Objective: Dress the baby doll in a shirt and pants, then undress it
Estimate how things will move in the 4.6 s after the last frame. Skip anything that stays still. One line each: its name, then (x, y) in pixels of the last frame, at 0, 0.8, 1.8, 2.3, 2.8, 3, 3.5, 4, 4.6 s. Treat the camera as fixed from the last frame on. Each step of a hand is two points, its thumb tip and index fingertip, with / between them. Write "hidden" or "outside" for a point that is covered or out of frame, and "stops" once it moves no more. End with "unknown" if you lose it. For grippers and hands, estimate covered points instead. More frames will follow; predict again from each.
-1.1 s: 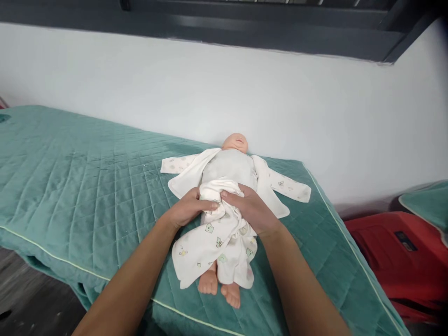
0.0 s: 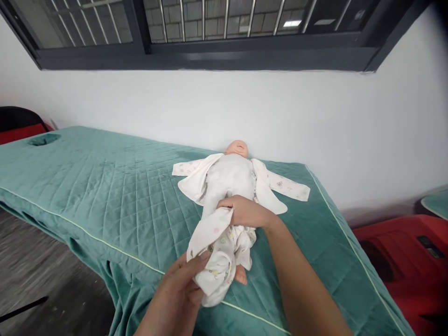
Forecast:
white patterned baby pants: (223, 252) (214, 258) (218, 250) (219, 249) (216, 248) (215, 241) (216, 230) (217, 234) (220, 226)
left hand: (213, 248)/(226, 238) (195, 265)/(199, 258) (202, 248)/(207, 236) (216, 259)/(217, 238) (195, 221)/(198, 219) (199, 207)/(202, 206) (198, 197)/(198, 189) (200, 226)/(195, 238) (203, 200)/(199, 206)
right hand: (223, 223)/(221, 221) (216, 234)/(225, 230) (220, 224)/(221, 218) (218, 225)/(218, 220) (216, 225)/(216, 219) (217, 218)/(214, 212) (219, 202)/(217, 196) (216, 216)/(212, 207) (222, 199)/(222, 199)

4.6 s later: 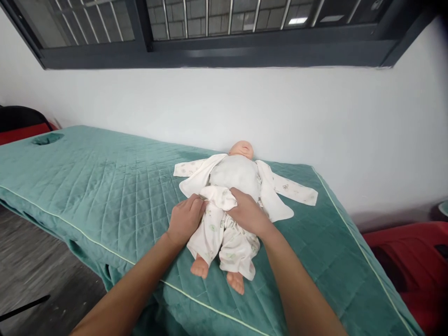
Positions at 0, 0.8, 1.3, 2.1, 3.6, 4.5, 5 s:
white patterned baby pants: (223, 231) (221, 236) (222, 233) (223, 228) (225, 221) (225, 222) (224, 226)
left hand: (204, 204)/(200, 209) (195, 238)/(196, 229) (198, 225)/(201, 221) (228, 190)/(229, 193) (217, 179)/(208, 182) (218, 175)/(217, 179) (215, 180)/(211, 186)
right hand: (225, 203)/(225, 202) (219, 220)/(211, 197) (223, 205)/(215, 196) (237, 189)/(231, 192) (254, 186)/(256, 181) (242, 189)/(243, 188) (255, 199)/(255, 195)

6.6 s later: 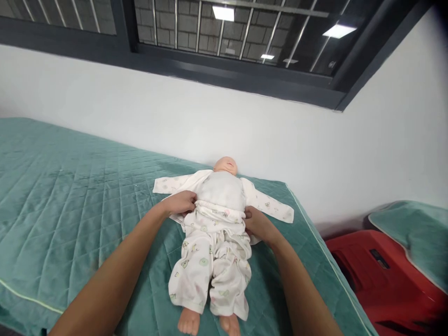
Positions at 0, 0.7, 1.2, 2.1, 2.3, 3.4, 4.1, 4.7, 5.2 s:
left hand: (195, 210)/(196, 208) (200, 207)/(208, 200) (194, 215)/(211, 202) (204, 212)/(214, 204) (202, 207)/(212, 204) (200, 203)/(210, 203) (207, 208)/(212, 204) (213, 203)/(214, 200) (207, 201)/(209, 200)
right hand: (238, 222)/(242, 218) (240, 215)/(235, 206) (238, 214)/(233, 203) (237, 214)/(234, 201) (237, 214)/(234, 200) (243, 211)/(234, 206) (239, 213)/(237, 206) stops

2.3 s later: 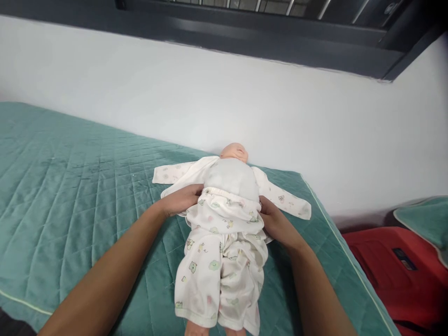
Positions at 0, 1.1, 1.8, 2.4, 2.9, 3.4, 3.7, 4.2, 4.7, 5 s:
left hand: (207, 203)/(218, 198) (204, 197)/(216, 197) (212, 203)/(218, 199) (219, 197)/(220, 194) (212, 195)/(215, 193) (201, 197)/(208, 198) (202, 194)/(210, 195) (201, 191)/(199, 184) (214, 196)/(213, 191) (216, 200)/(210, 197)
right hand: (248, 211)/(243, 194) (254, 206)/(244, 200) (250, 208)/(247, 200) (250, 204)/(249, 196) (251, 206)/(247, 197) (252, 213)/(249, 206) (251, 213)/(246, 204) (252, 206)/(252, 203) (252, 205)/(252, 202) (244, 213)/(251, 211)

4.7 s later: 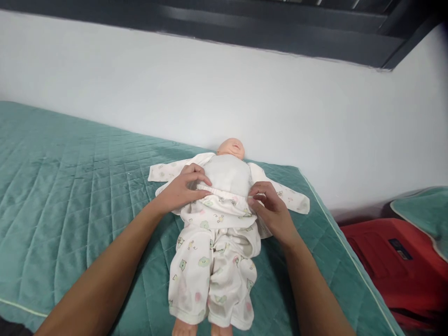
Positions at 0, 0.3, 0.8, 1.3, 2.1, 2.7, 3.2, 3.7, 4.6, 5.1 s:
white patterned baby pants: (216, 250) (215, 251) (217, 235) (215, 238) (215, 237) (215, 239) (214, 240) (214, 241) (217, 240) (219, 241)
left hand: (211, 192)/(210, 187) (213, 196)/(207, 194) (213, 162)/(207, 167) (219, 169)/(216, 169) (208, 166)/(201, 169) (201, 178)/(200, 181) (198, 186)/(200, 186) (199, 184)/(200, 184) (203, 185)/(205, 183) (201, 189)/(204, 190)
right hand: (250, 200)/(250, 197) (241, 209)/(249, 206) (242, 172)/(248, 180) (244, 178)/(247, 176) (245, 181)/(245, 178) (250, 199)/(249, 203) (246, 205)/(241, 200) (247, 206)/(250, 206) (260, 180)/(259, 181) (253, 194)/(252, 198)

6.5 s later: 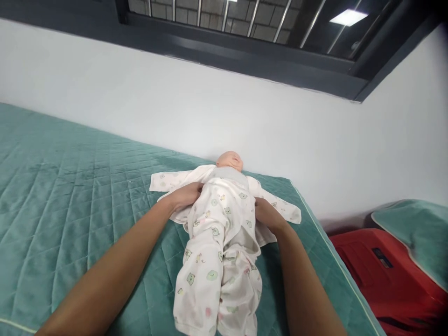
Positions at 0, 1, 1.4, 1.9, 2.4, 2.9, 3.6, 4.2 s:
right hand: (248, 207)/(243, 208) (245, 205)/(238, 195) (245, 201)/(241, 191) (248, 199)/(242, 194) (251, 200)/(245, 196) (256, 192)/(255, 192) (239, 193)/(244, 199) (247, 189)/(241, 192)

